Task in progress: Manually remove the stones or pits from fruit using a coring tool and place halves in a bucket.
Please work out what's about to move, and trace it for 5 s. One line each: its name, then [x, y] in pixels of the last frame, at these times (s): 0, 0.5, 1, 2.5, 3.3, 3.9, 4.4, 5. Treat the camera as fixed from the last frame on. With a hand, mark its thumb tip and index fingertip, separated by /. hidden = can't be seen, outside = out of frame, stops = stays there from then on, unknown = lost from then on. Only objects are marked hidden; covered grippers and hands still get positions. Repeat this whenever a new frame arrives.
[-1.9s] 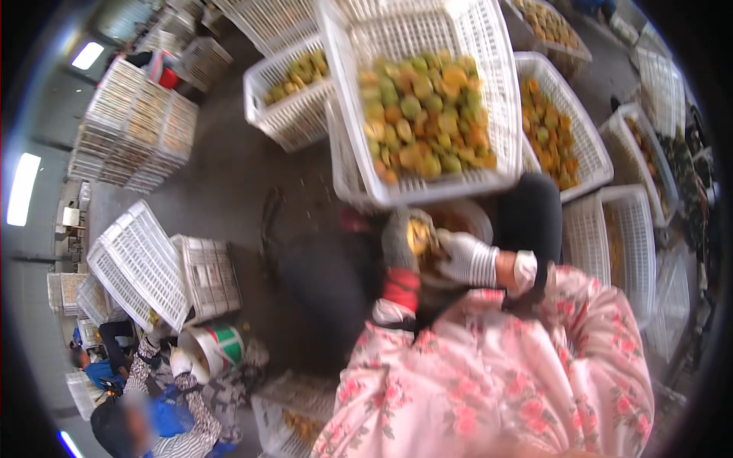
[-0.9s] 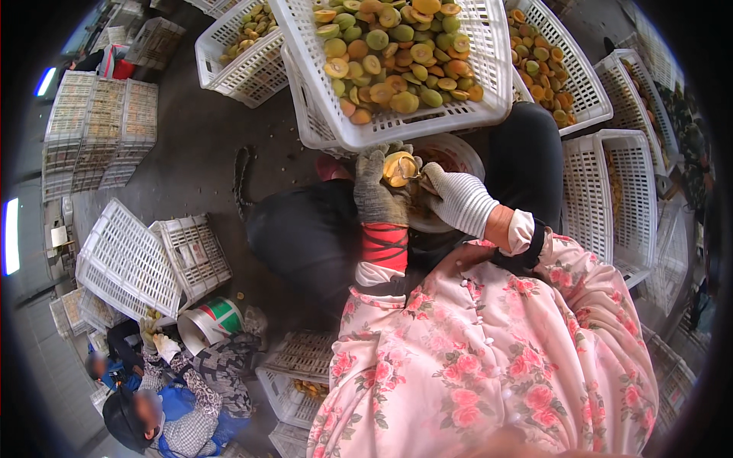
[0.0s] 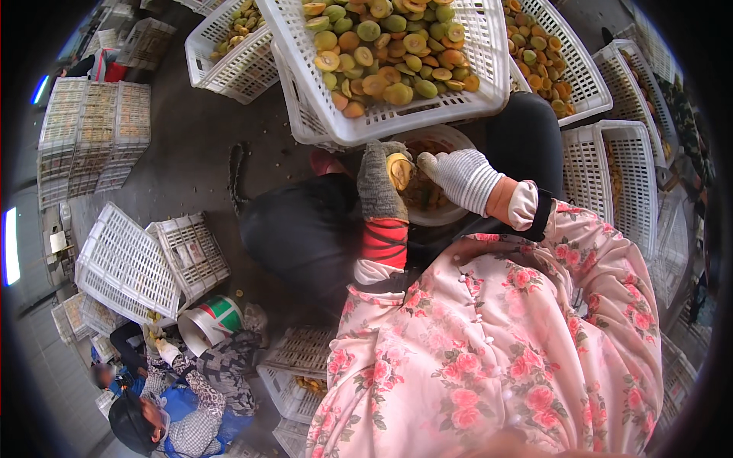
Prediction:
metal loop coring tool: [415, 168] [416, 185] [411, 191] hidden [413, 97] [432, 120] [433, 124] [445, 118]
yellow peach half: [399, 171] [399, 177] [398, 180] [482, 104] hidden hidden hidden hidden
yellow-orange peach half: [397, 94] [397, 94] [397, 94] [397, 94] [397, 109] [416, 148] [422, 154] [423, 143]
left hand: [370, 149]/[396, 148] [388, 150]/[397, 152] [381, 156]/[395, 157] [393, 144]/[415, 146] [393, 151]/[396, 141] [380, 143]/[403, 131] [386, 141]/[416, 133] [414, 146]/[419, 133]
right hand: [437, 172]/[432, 164] [427, 211]/[429, 199] [417, 222]/[424, 210] [490, 103]/[489, 95] [410, 120]/[409, 105] [432, 153]/[423, 136] [438, 156]/[423, 132] [434, 131]/[431, 131]

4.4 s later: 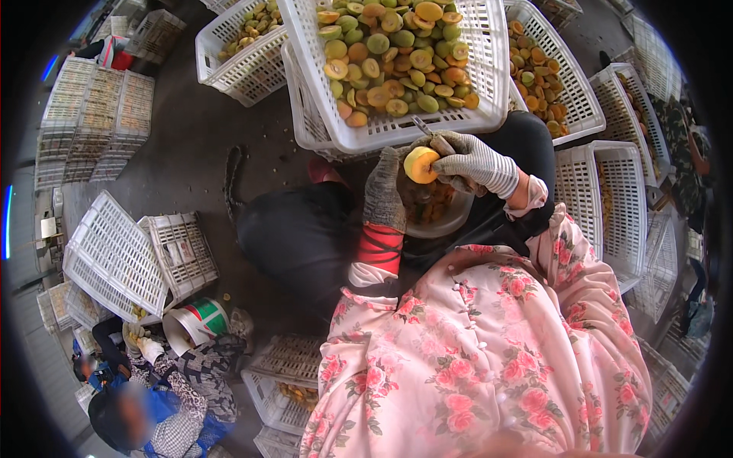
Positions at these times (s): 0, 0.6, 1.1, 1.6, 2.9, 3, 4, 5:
metal loop coring tool: [433, 137] [445, 132] [442, 146] [438, 150] [422, 181] [421, 182] [416, 194] [423, 199]
yellow-orange peach half: [421, 165] [423, 154] [416, 160] [417, 160] [404, 172] [403, 173] [402, 181] [415, 189]
left hand: [387, 151]/[416, 145] [414, 157]/[419, 146] [401, 156]/[408, 146] [389, 155]/[405, 147] [372, 153]/[402, 153] [371, 153]/[401, 154] [379, 152]/[399, 163] [416, 173]/[416, 172]
right hand: [436, 168]/[423, 144] [433, 144]/[430, 144] [433, 166]/[432, 152] [428, 171]/[425, 149] [431, 199]/[435, 181] [431, 200]/[434, 181] [422, 219]/[421, 204] [426, 223]/[437, 218]

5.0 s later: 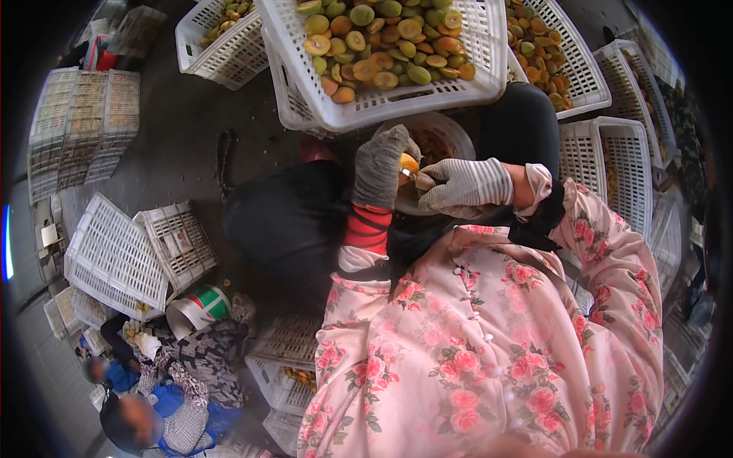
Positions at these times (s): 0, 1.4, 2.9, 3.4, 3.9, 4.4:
metal loop coring tool: [417, 177] [432, 168] hidden hidden [449, 209] [458, 182]
yellow-orange peach half: [408, 167] [404, 168] hidden hidden [413, 222] [418, 218]
scooped piece of peach flesh: hidden [416, 154] hidden [467, 263] [446, 191] [442, 184]
left hand: [408, 149]/[409, 148] [381, 132]/[412, 134] [462, 389]/[500, 344] [431, 341]/[402, 320] [423, 207]/[424, 181] [420, 193]/[430, 176]
right hand: [421, 203]/[432, 197] [433, 180]/[438, 148] [507, 347]/[506, 310] [493, 279]/[487, 243] [466, 236]/[474, 228] [467, 187]/[464, 220]

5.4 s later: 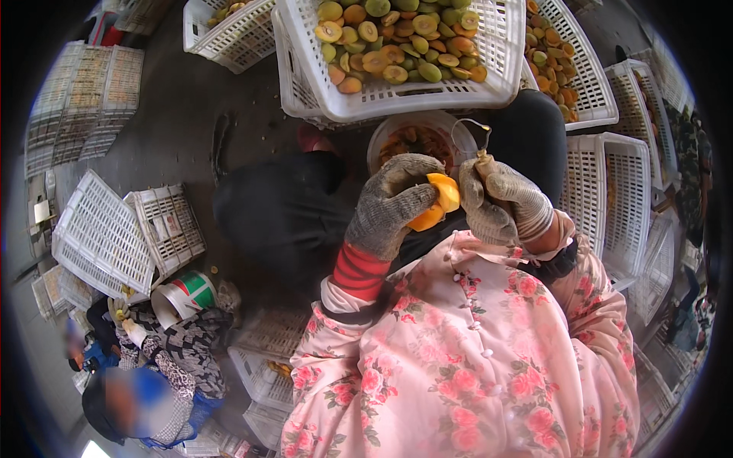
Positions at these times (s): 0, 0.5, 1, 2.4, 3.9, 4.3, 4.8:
metal loop coring tool: [482, 155] [499, 138] [492, 137] [503, 131] [557, 74] [471, 26] [383, 1]
yellow-orange peach half: [426, 214] hidden hidden hidden [530, 99] hidden hidden
scooped piece of peach flesh: [446, 191] [493, 414] [509, 398] hidden hidden hidden hidden
left hand: [436, 191]/[438, 170] [444, 416]/[478, 382] [472, 384]/[500, 340] [479, 292]/[510, 223] [392, 138]/[410, 140] [395, 136]/[410, 139] [396, 134]/[408, 132]
right hand: [489, 176]/[477, 195] [500, 152]/[489, 166] [490, 150]/[482, 164] [498, 141]/[491, 151] [540, 100]/[537, 90] [497, 53]/[502, 39] [381, 23]/[391, 4]

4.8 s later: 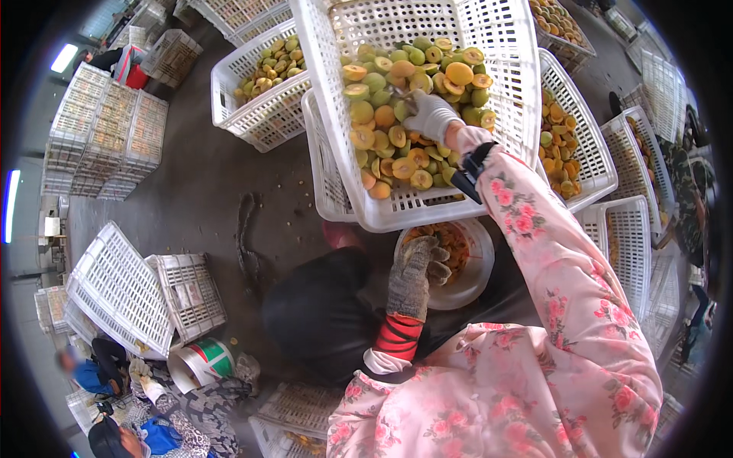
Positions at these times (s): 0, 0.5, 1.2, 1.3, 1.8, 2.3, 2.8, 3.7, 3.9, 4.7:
metal loop coring tool: [405, 98] [448, 206] [462, 239] [458, 253] [468, 248] [467, 263] [463, 251] [470, 239] [466, 239] hidden
green peach half: [403, 110] [434, 236] [450, 264] [449, 270] [454, 275] [450, 280] [449, 277] [452, 262] [448, 263] hidden
left hand: [423, 245]/[432, 239] [434, 248]/[418, 223] [439, 259]/[436, 240] [441, 259]/[440, 244] [435, 262]/[442, 251] [427, 253]/[444, 251] [428, 261]/[434, 246] [417, 258]/[433, 246] [414, 257]/[429, 246] [387, 245]/[396, 240]
right hand: [404, 122]/[412, 101] [452, 249]/[434, 219] [456, 277]/[456, 230] [455, 285]/[453, 237] [456, 281]/[455, 244] [456, 293]/[456, 250] [452, 291]/[450, 247] [462, 270]/[455, 238] [459, 270]/[452, 243] [442, 176]/[450, 159]

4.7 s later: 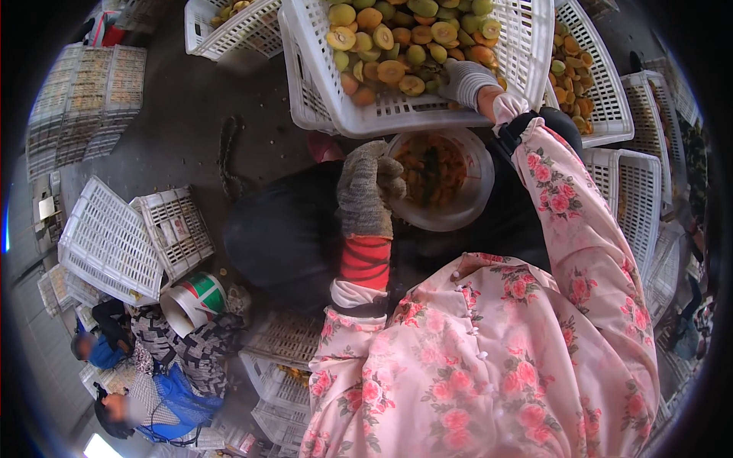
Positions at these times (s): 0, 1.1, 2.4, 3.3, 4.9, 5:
metal loop coring tool: hidden [431, 182] [461, 148] [415, 68] [421, 179] [418, 174]
yellow peach half: hidden [416, 178] [448, 176] hidden hidden hidden
yellow peach half: [411, 85] [411, 85] [411, 85] [394, 84] [401, 173] [401, 170]
left hand: [370, 152]/[382, 148] [392, 154]/[419, 153] [422, 155]/[436, 149] [394, 151]/[395, 139] [389, 150]/[406, 152] [387, 146]/[404, 150]
right hand: [440, 87]/[450, 71] [443, 205]/[443, 185] [466, 171]/[468, 160] [406, 88]/[418, 89] [421, 201]/[419, 186] [428, 196]/[427, 181]

